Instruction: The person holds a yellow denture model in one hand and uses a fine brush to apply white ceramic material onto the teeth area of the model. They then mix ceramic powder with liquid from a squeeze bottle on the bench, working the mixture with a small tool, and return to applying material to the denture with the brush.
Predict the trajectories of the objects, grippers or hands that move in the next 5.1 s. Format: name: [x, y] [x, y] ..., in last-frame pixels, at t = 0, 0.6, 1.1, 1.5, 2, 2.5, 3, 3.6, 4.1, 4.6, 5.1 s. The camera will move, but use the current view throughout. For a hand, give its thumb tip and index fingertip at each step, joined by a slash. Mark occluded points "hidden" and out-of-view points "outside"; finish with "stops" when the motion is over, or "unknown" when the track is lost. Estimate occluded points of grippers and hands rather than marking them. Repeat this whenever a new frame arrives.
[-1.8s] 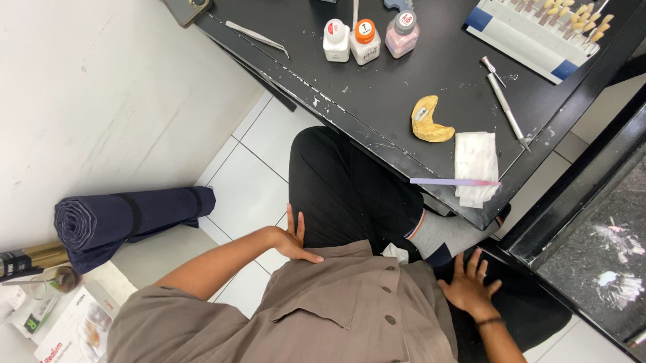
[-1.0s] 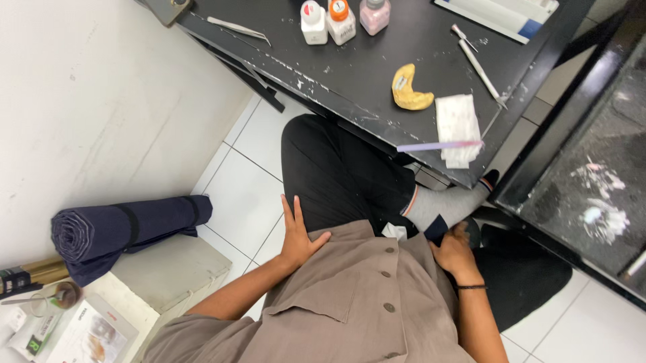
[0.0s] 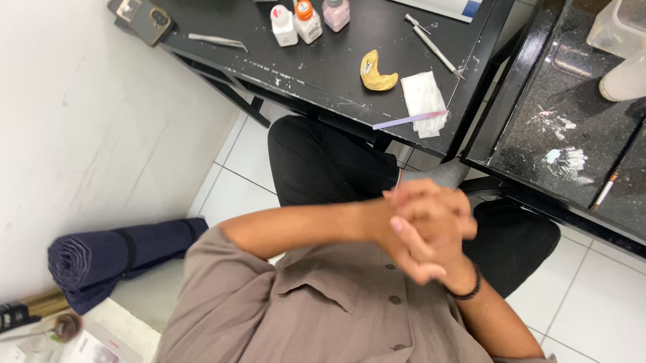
small white powder bottle with orange flip cap: [308, 22] [309, 30] [397, 176] [427, 195] [433, 200] [419, 203] [412, 191] [424, 202] [394, 186] [391, 191] [415, 168]
left hand: [442, 270]/[461, 250] [324, 26]/[318, 10] [397, 175]/[406, 152] [436, 157]/[433, 178] [435, 244]/[474, 217] [427, 210]/[442, 180] [369, 151]/[383, 150] [414, 217]/[421, 189] [399, 191]/[401, 168] [401, 198]/[404, 174] [444, 177]/[443, 151]
right hand: [432, 256]/[434, 217] [416, 231]/[422, 213] [411, 218]/[432, 178] [406, 202]/[427, 175] [410, 197]/[431, 182] [397, 199]/[410, 179] [389, 188]/[404, 169] [401, 202]/[418, 183] [398, 203]/[406, 177] [409, 205]/[414, 201] [527, 231]/[528, 216]

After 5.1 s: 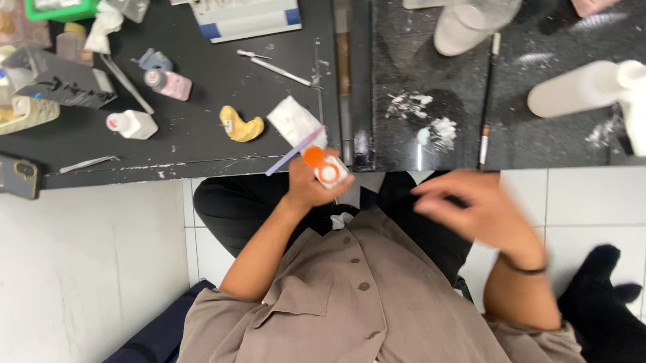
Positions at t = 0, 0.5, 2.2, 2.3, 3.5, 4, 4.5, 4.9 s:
small white powder bottle with orange flip cap: [330, 171] [329, 169] [338, 167] [337, 168] [265, 223] [258, 210] [247, 205] [246, 208]
lilac plastic spatula with pink tip: [295, 151] [295, 151] [295, 151] [295, 151] [310, 135] outside [394, 72] [307, 131]
left hand: [350, 177]/[336, 155] [347, 169]/[331, 148] [354, 167]/[336, 144] [354, 167]/[336, 145] [289, 214]/[260, 197] [283, 200]/[252, 186] [272, 196]/[243, 183] [269, 199]/[240, 185]
right hand: [426, 210]/[423, 194] [607, 163]/[632, 157] outside outside [326, 169]/[314, 153] outside [473, 94]/[473, 82] [314, 155]/[308, 145]

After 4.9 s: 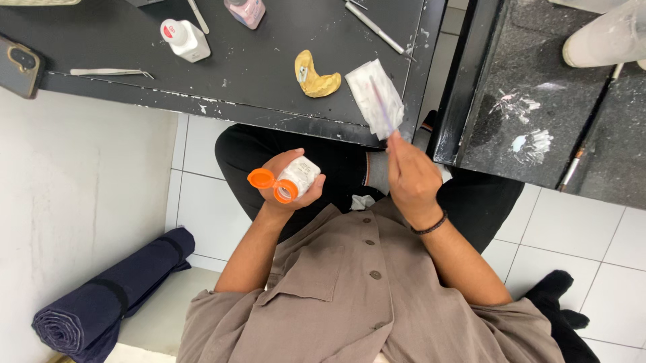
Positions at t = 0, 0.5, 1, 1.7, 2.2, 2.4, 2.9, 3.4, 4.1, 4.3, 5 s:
small white powder bottle with orange flip cap: [297, 179] [292, 179] [293, 181] [317, 179] [345, 172] [372, 171] [400, 178] [408, 187] [422, 238] [418, 245] [426, 202]
lilac plastic spatula with pink tip: [386, 114] [382, 116] [384, 133] [393, 134] [468, 170] [554, 295] outside outside [482, 232] [496, 233] [490, 218]
thin black-handled brush: [591, 127] [591, 127] [591, 127] [591, 127] [591, 127] [591, 127] [591, 127] outside outside stops
left hand: [322, 175]/[298, 154] [317, 175]/[294, 154] [320, 178]/[296, 156] [340, 180]/[323, 156] [368, 183]/[355, 154] [392, 186]/[380, 161] [416, 194]/[410, 166] [416, 196]/[419, 171] [411, 260]/[453, 236] [410, 262]/[446, 237] [427, 213]/[439, 184]
right hand: [390, 142]/[395, 131] [393, 153]/[392, 133] [397, 156]/[397, 140] [390, 167]/[391, 148] [478, 218]/[487, 191] [591, 292]/[563, 294] [624, 201]/[619, 200] outside/[619, 212] [460, 230]/[465, 231] [488, 229]/[488, 230] [484, 213]/[482, 209]

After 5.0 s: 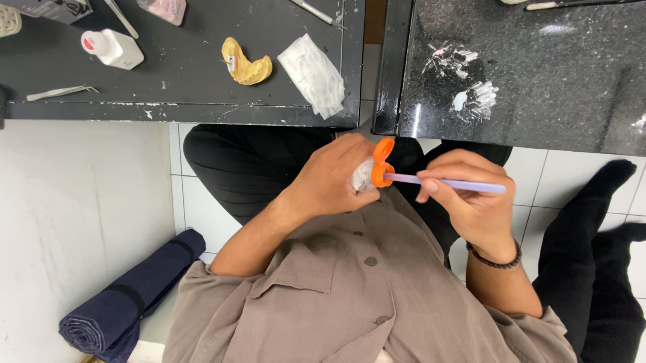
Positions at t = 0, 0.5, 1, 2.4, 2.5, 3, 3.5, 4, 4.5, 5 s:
small white powder bottle with orange flip cap: [370, 174] [379, 165] [403, 158] [432, 141] [422, 143] [395, 141] [388, 142] [387, 142] [398, 151] [417, 160]
lilac plastic spatula with pink tip: [439, 183] [439, 166] [465, 158] [590, 139] [585, 138] [566, 142] [571, 139] [577, 136] [540, 174] [464, 164]
left hand: [376, 186]/[378, 153] [384, 176]/[389, 141] [401, 171]/[410, 135] [421, 156]/[426, 120] [412, 155]/[417, 124] [391, 151]/[394, 119] [385, 152]/[387, 121] [386, 153]/[388, 121] [398, 161]/[398, 129] [416, 168]/[420, 136]
right hand: [426, 178]/[424, 174] [428, 161]/[427, 158] [448, 154]/[451, 153] [592, 133]/[588, 138] [586, 131]/[585, 134] [555, 136]/[566, 134] [563, 133]/[576, 131] [570, 128]/[580, 129] [547, 165]/[544, 170] [443, 160]/[446, 158]

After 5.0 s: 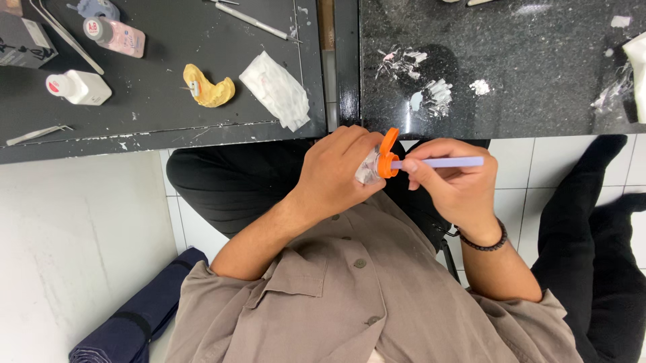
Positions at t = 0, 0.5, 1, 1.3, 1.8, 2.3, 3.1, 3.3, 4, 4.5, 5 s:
small white powder bottle with orange flip cap: [376, 166] [376, 162] [373, 148] [358, 149] [331, 151] [150, 117] stops
lilac plastic spatula with pink tip: [429, 163] [447, 157] [522, 138] [551, 116] [544, 116] [560, 111] [446, 114] [391, 141] [370, 113] [429, 89] [404, 62]
left hand: [384, 171]/[381, 140] [386, 168]/[383, 134] [382, 158]/[381, 121] [366, 156]/[362, 131] [353, 155]/[333, 112] [135, 112]/[119, 97] [334, 152]/[329, 139] [388, 157]/[398, 138] [364, 130]/[377, 129] [417, 101]/[425, 88] [392, 73]/[390, 53]
right hand: [408, 162]/[411, 159] [440, 152]/[443, 152] [532, 131]/[527, 139] [547, 105]/[549, 110] [539, 112]/[542, 112] [569, 106]/[563, 111] [469, 138]/[466, 134] [409, 151]/[409, 146] unknown

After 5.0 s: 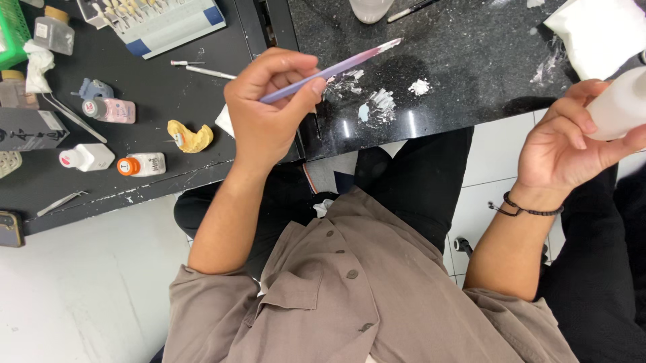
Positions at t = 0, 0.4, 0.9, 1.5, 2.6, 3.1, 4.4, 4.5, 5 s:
lilac plastic spatula with pink tip: [329, 72] [374, 85] [378, 76] [377, 74] [381, 72] [381, 72] [383, 65] stops
translucent squeeze bottle with white nozzle: [618, 104] [578, 99] [547, 95] [523, 78] [531, 76] [531, 76] outside outside outside
left hand: [322, 84]/[314, 67] [369, 91]/[363, 72] [370, 74]/[370, 60] [370, 71]/[371, 59] [374, 69]/[375, 55] [375, 69]/[375, 56] [371, 62]/[373, 48] [372, 62]/[374, 48] [366, 60]/[368, 47]
right hand: [645, 132]/[602, 101] [607, 129]/[568, 99] [550, 98]/[548, 75] [509, 80]/[530, 62] [512, 79]/[533, 65] [513, 79]/[532, 69] outside outside outside

